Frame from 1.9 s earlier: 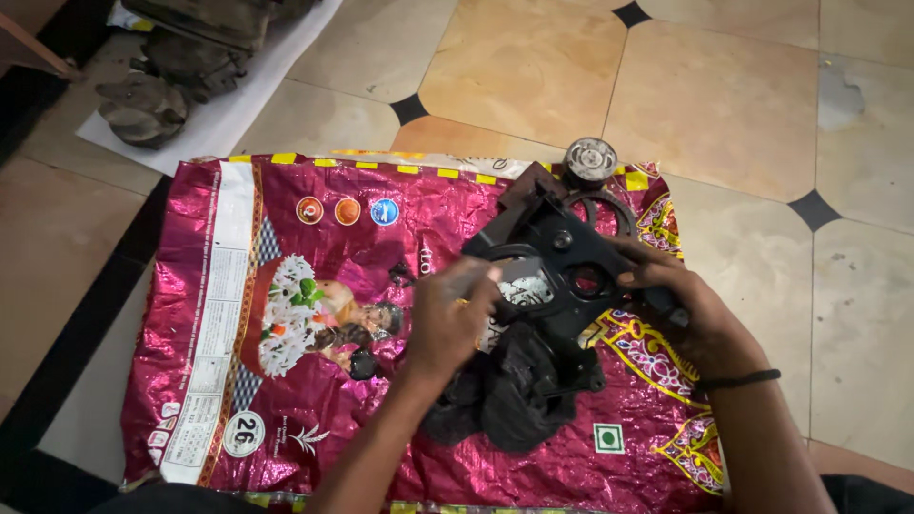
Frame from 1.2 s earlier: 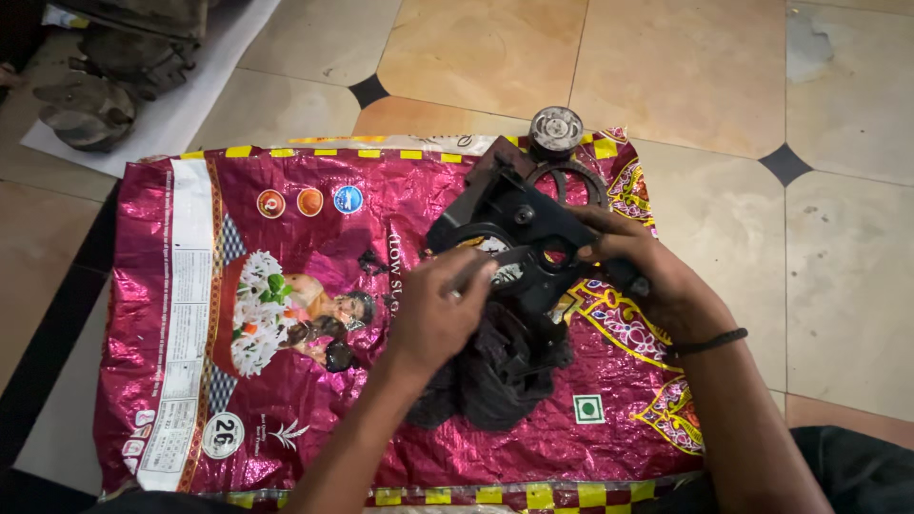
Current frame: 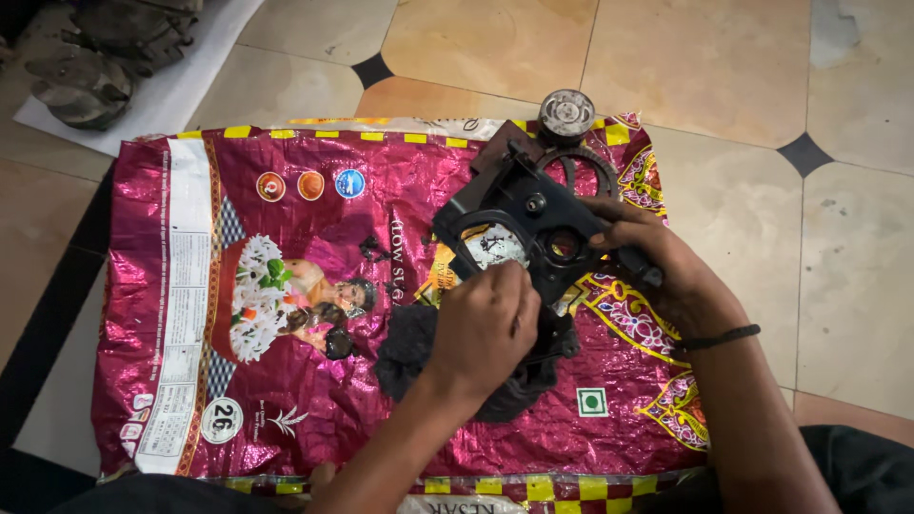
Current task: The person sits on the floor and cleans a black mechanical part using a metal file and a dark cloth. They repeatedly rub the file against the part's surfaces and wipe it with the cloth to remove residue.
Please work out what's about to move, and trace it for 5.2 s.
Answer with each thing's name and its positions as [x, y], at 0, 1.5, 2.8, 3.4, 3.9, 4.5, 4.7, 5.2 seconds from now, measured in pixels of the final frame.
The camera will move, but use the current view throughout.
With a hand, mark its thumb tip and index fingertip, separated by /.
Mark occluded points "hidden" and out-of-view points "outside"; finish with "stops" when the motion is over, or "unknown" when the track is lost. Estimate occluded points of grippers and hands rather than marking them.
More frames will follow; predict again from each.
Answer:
flat metal file: [514, 293] [495, 296] [464, 269] [434, 266] [457, 265] [456, 267] [464, 269] [450, 260]
left hand: [530, 283]/[519, 288] [515, 299]/[495, 295] [463, 262]/[470, 273] [435, 259]/[442, 276] [455, 261]/[457, 269] [458, 261]/[460, 271] [463, 264]/[469, 281] [444, 258]/[456, 261]
right hand: [600, 242]/[571, 207] [589, 245]/[561, 209] [605, 245]/[575, 220] [608, 256]/[574, 222] [608, 255]/[573, 220] [612, 253]/[579, 231] [613, 256]/[594, 249] [618, 251]/[583, 230]

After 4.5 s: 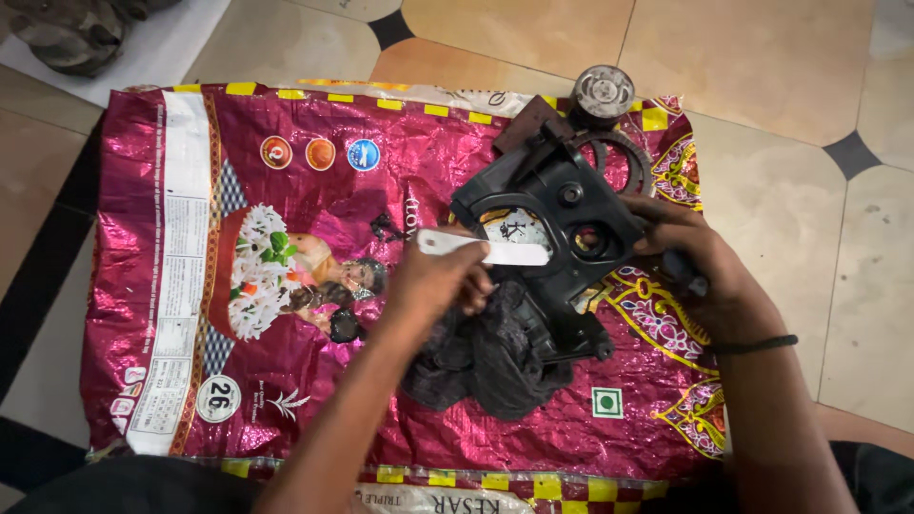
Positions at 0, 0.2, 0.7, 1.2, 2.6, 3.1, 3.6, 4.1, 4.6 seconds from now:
black mechanical housing part: [560, 237] [564, 238] [565, 232] [563, 230] [564, 232] [559, 233] [563, 238] [572, 258] [576, 270]
flat metal file: [483, 250] [490, 253] [476, 242] [449, 231] [478, 269] [492, 270] [442, 243] [475, 262] [492, 272]
left hand: [485, 244]/[486, 254] [490, 246]/[494, 265] [469, 240]/[482, 243] [452, 225]/[464, 242] [488, 253]/[476, 267] [498, 252]/[488, 264] [449, 233]/[441, 244] [483, 244]/[471, 258] [503, 257]/[489, 271]
right hand: [657, 247]/[619, 219] [655, 248]/[634, 240] [661, 244]/[623, 218] [660, 248]/[641, 238] [659, 248]/[638, 243] [648, 251]/[611, 208] [650, 251]/[610, 215] [614, 212]/[589, 241] [594, 217]/[598, 254]

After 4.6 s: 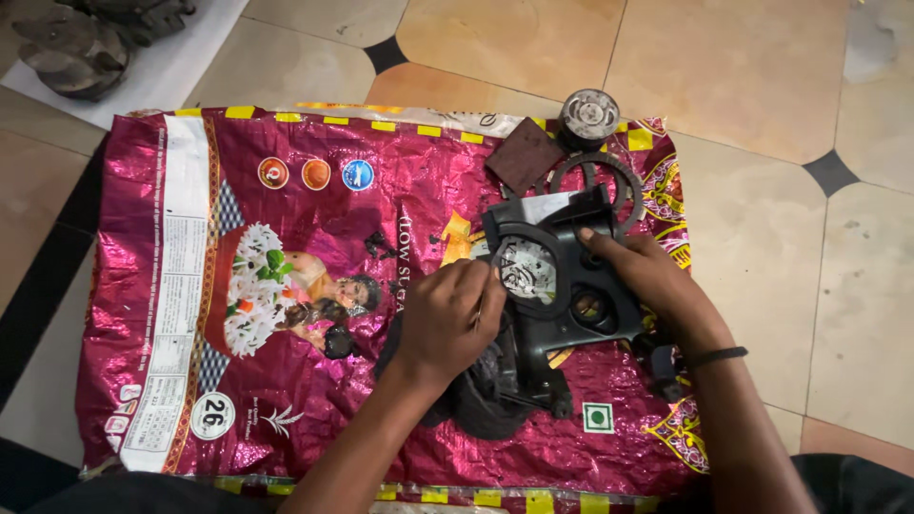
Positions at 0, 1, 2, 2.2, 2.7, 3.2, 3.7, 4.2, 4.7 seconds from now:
black mechanical housing part: [567, 286] [566, 288] [569, 285] [567, 285] [567, 285] [570, 286] [570, 307] [613, 315] [613, 315]
flat metal file: [486, 288] [497, 290] [479, 279] [492, 286] [502, 259] [478, 245] [406, 240] [396, 332] [413, 344]
dark cloth: [468, 380] [468, 380] [468, 380] [468, 380] [468, 380] [468, 380] [468, 380] [472, 395] [472, 401]
left hand: [496, 274]/[482, 287] [515, 279]/[503, 284] [484, 266]/[473, 279] [506, 271]/[497, 278] [505, 256]/[513, 264] [483, 242]/[492, 256] [406, 233]/[411, 246] [398, 319]/[402, 326] [410, 336]/[417, 342]
right hand: [584, 235]/[588, 270] [583, 234]/[579, 264] [584, 231]/[584, 254] [582, 233]/[595, 262] [580, 234]/[588, 263] [586, 231]/[594, 265] [611, 242]/[636, 243] [498, 365]/[496, 352] [465, 369]/[487, 337]

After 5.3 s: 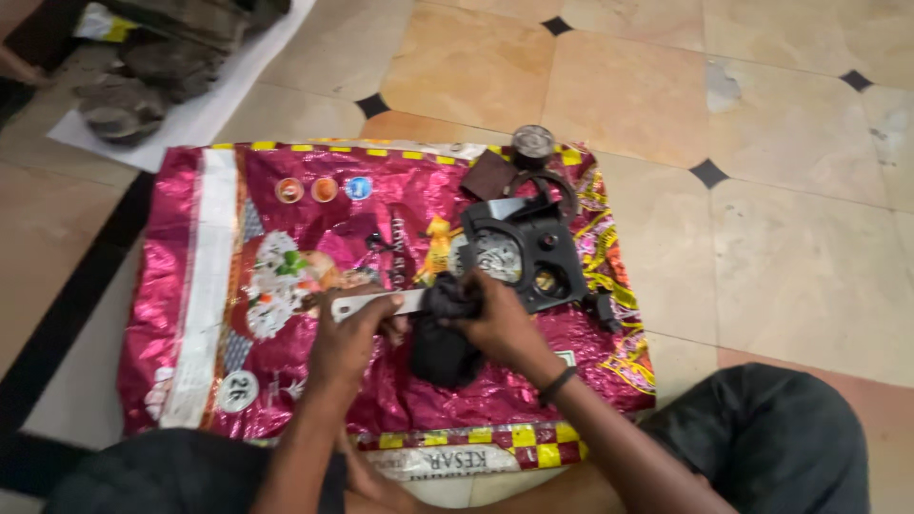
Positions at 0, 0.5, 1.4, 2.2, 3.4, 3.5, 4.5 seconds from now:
flat metal file: [393, 304] [385, 301] [354, 284] [522, 287] [523, 263] [528, 263] [538, 283]
dark cloth: [448, 331] [466, 332] [458, 341] [432, 339] stops
left hand: [392, 302]/[396, 308] [373, 296]/[382, 303] [348, 281]/[352, 282] [539, 285]/[528, 287] [532, 256]/[519, 274] [538, 258]/[526, 275] [551, 276]/[536, 289]
right hand: [441, 325]/[461, 293] [472, 309]/[494, 289] [476, 317]/[482, 280] [544, 235]/[538, 235] [546, 245]/[536, 253] [547, 248]/[537, 256] [559, 247]/[548, 255]

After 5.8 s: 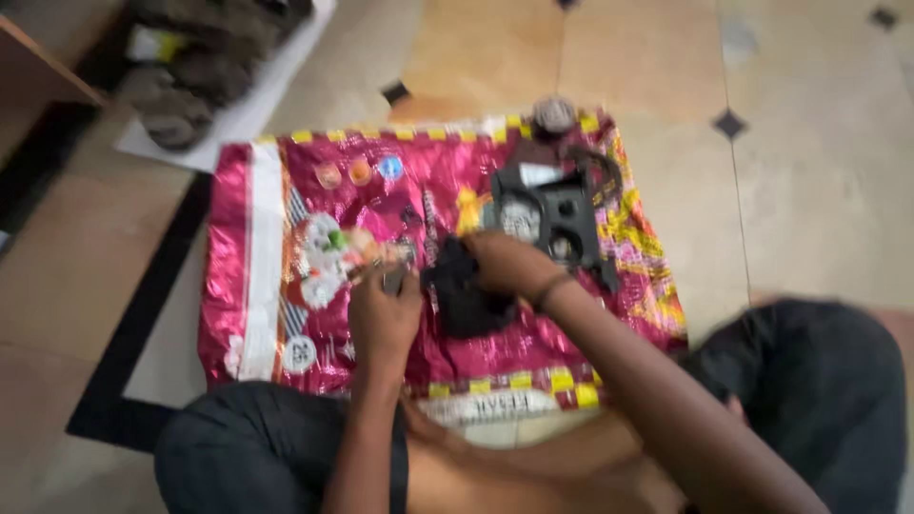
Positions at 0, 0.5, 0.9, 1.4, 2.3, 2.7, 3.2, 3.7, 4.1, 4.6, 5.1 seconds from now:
black mechanical housing part: [548, 226] [548, 226] [548, 226] [530, 235] [614, 220] [611, 227] [605, 243] [613, 238] [599, 213] [593, 212] [580, 222]
flat metal file: [396, 276] [414, 274] [338, 252] [382, 234] [420, 261] [448, 263] [504, 263] [506, 253] [501, 235] [498, 240] [492, 217]
dark cloth: [468, 290] [451, 301] [445, 287] stops
left hand: [407, 267]/[403, 268] [425, 271]/[415, 276] [344, 236]/[342, 231] [381, 228]/[392, 230] [422, 253]/[418, 268] [452, 255]/[450, 276] [520, 255]/[508, 261] [519, 250]/[515, 244] [511, 234]/[507, 233] [510, 237]/[506, 227] [505, 214]/[499, 211]
right hand: [461, 290]/[463, 256] [439, 282]/[432, 261] [421, 276]/[427, 243] [519, 206]/[526, 161] [577, 161]/[603, 143] [579, 146]/[606, 144] [588, 175]/[605, 185] [616, 176]/[615, 192] [628, 151]/[622, 158] [619, 156]/[614, 159] [611, 163]/[602, 172]

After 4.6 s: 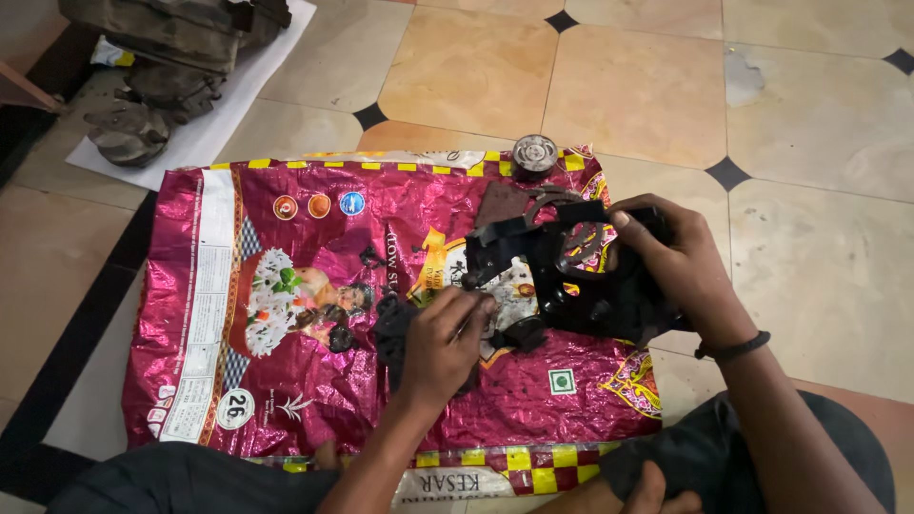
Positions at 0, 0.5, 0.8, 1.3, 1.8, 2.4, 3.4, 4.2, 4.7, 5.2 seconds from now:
black mechanical housing part: [586, 274] [572, 280] [564, 281] [561, 285] [555, 288] [548, 287] [550, 287] [543, 294] [546, 300] [548, 290]
flat metal file: [476, 307] [471, 279] [495, 284] [491, 243] [499, 243] [490, 244] [479, 251] [496, 259] [441, 249] [422, 241]
left hand: [489, 306]/[485, 291] [484, 278]/[479, 273] [501, 279]/[496, 275] [501, 240]/[501, 253] [500, 239]/[500, 256] [498, 239]/[491, 252] [483, 248]/[490, 257] [500, 251]/[505, 272] [447, 246]/[453, 259] [424, 237]/[431, 246]
right hand: [615, 219]/[611, 218] [608, 222]/[598, 227] [601, 217]/[589, 227] [593, 218]/[583, 230] [583, 219]/[575, 232] [572, 221]/[569, 236] [573, 221]/[570, 236] [566, 227]/[564, 246] [578, 234]/[573, 252] [558, 257]/[575, 232]

